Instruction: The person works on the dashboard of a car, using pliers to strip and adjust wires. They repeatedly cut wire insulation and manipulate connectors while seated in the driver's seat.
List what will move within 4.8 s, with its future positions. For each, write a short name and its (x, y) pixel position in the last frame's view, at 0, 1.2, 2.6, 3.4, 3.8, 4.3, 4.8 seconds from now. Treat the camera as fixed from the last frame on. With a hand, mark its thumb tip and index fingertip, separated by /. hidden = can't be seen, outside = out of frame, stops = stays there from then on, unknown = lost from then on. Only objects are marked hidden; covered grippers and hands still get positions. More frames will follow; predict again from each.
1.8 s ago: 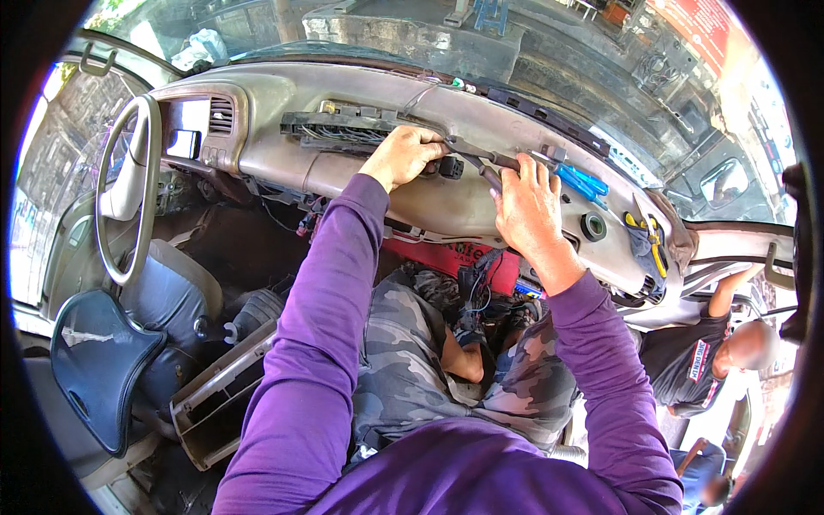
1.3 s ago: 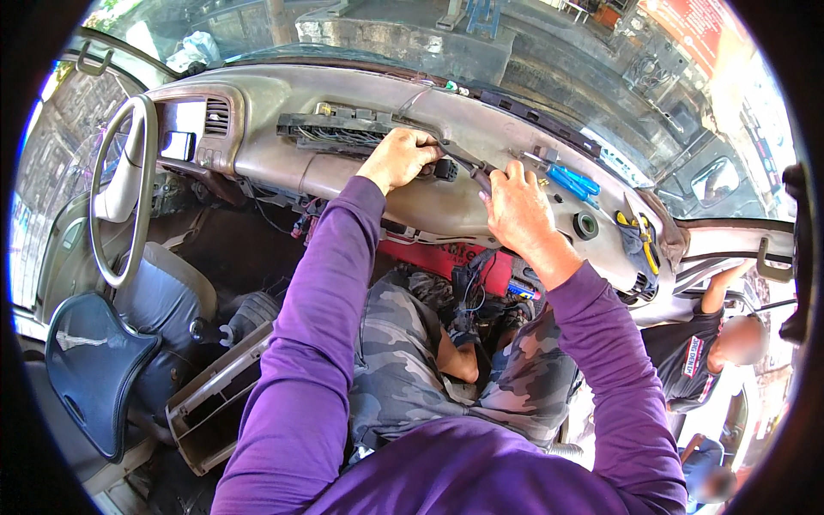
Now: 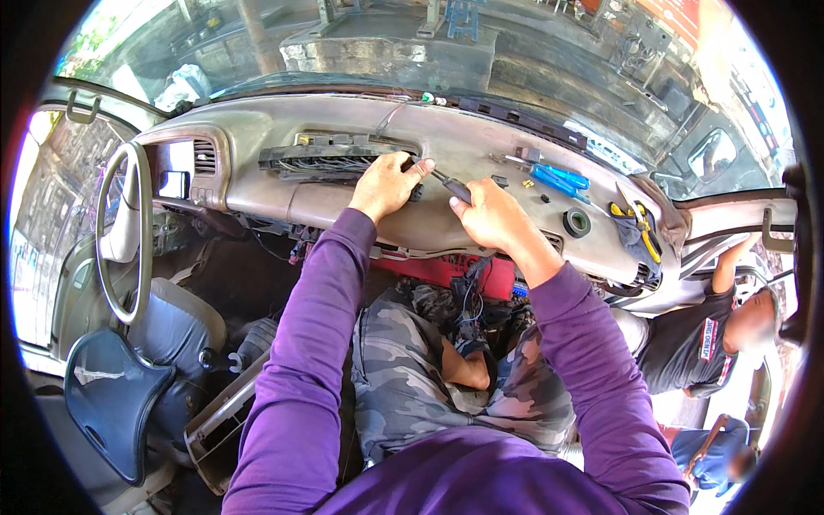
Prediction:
cutting pliers with worn handles: (448, 183) (462, 196) stops
gray wired relay socket: hidden (429, 179) (407, 169) (426, 173) stops
left hand: (433, 162)/(404, 174) (409, 165)/(415, 171) (385, 154)/(372, 131) (428, 309)/(424, 303) (416, 309)/(410, 305) (440, 313)/(439, 315) (448, 311)/(460, 309)
right hand: (454, 202)/(469, 206) (464, 213)/(479, 197) (486, 338)/(487, 326) (495, 350)/(494, 331) (490, 359)/(487, 339) (484, 329)/(485, 318) (471, 342)/(465, 316)

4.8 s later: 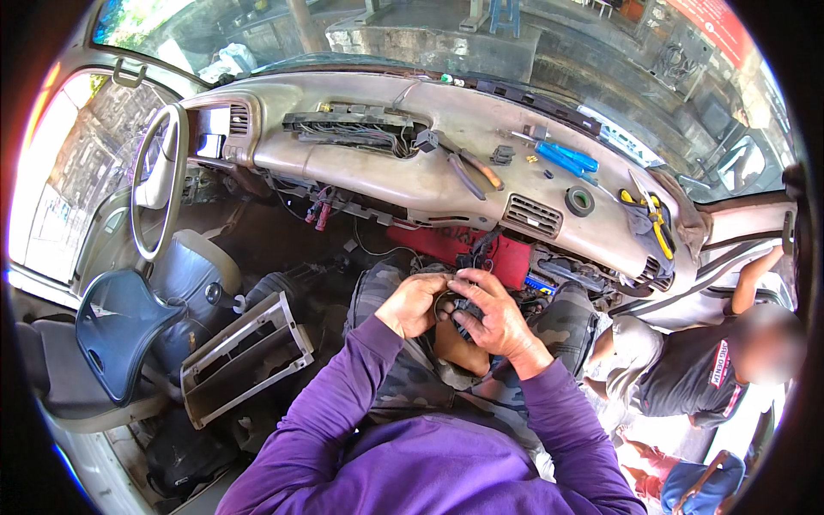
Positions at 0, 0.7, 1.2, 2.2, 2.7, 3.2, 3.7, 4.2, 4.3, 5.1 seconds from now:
loose black relay socket: (502, 154) (502, 154) (502, 154) (502, 154) (502, 154) (502, 154) (502, 154) (513, 161) (521, 164) (636, 386)
small orange-tipped utility knife: (461, 306) (440, 313) (480, 249) (485, 166) (450, 127) (437, 121) (479, 107) (498, 129) stops
left hand: (445, 279)/(457, 279) (432, 320)/(445, 305) (399, 276)/(395, 254) (374, 121)/(375, 111) (428, 134)/(428, 131) (422, 129)/(428, 131) (414, 130)/(420, 130) (416, 140)/(418, 137) (417, 140)/(419, 137) (359, 111)/(359, 104)
right hand: (461, 311)/(457, 283) (444, 321)/(434, 304) (489, 246)/(484, 245) (491, 167)/(491, 159) (457, 132)/(463, 126) (447, 125)/(450, 121) (483, 113)/(483, 107) (513, 174)/(514, 156) (519, 177)/(521, 158) (627, 393)/(636, 392)

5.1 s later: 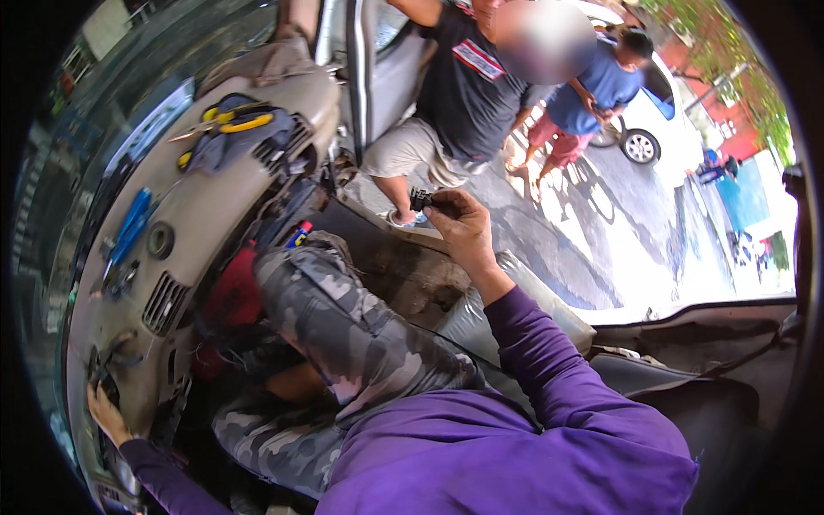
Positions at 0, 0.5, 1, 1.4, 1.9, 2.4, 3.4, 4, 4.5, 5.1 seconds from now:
loose black relay socket: (421, 200) (468, 205) (471, 198) (469, 179) hidden hidden hidden hidden hidden hidden
small orange-tipped utility knife: (103, 285) (103, 285) (103, 285) (103, 285) (103, 285) (105, 285) (93, 325) (100, 350) (96, 343) (93, 340)
left hand: (95, 381)/(91, 374) (89, 384)/(85, 377) (91, 384)/(87, 377) (96, 376)/(95, 367) (105, 366)/(103, 360) (103, 363)/(107, 360) (106, 361)/(106, 352) stops
right hand: (426, 211)/(432, 198) (471, 209)/(474, 203) (476, 203)/(477, 199) (474, 198)/(481, 196) (320, 211)/(318, 204) (121, 276)/(121, 264) (94, 336)/(96, 324) (100, 352)/(100, 339) (98, 348)/(99, 335) (91, 338)/(93, 324)

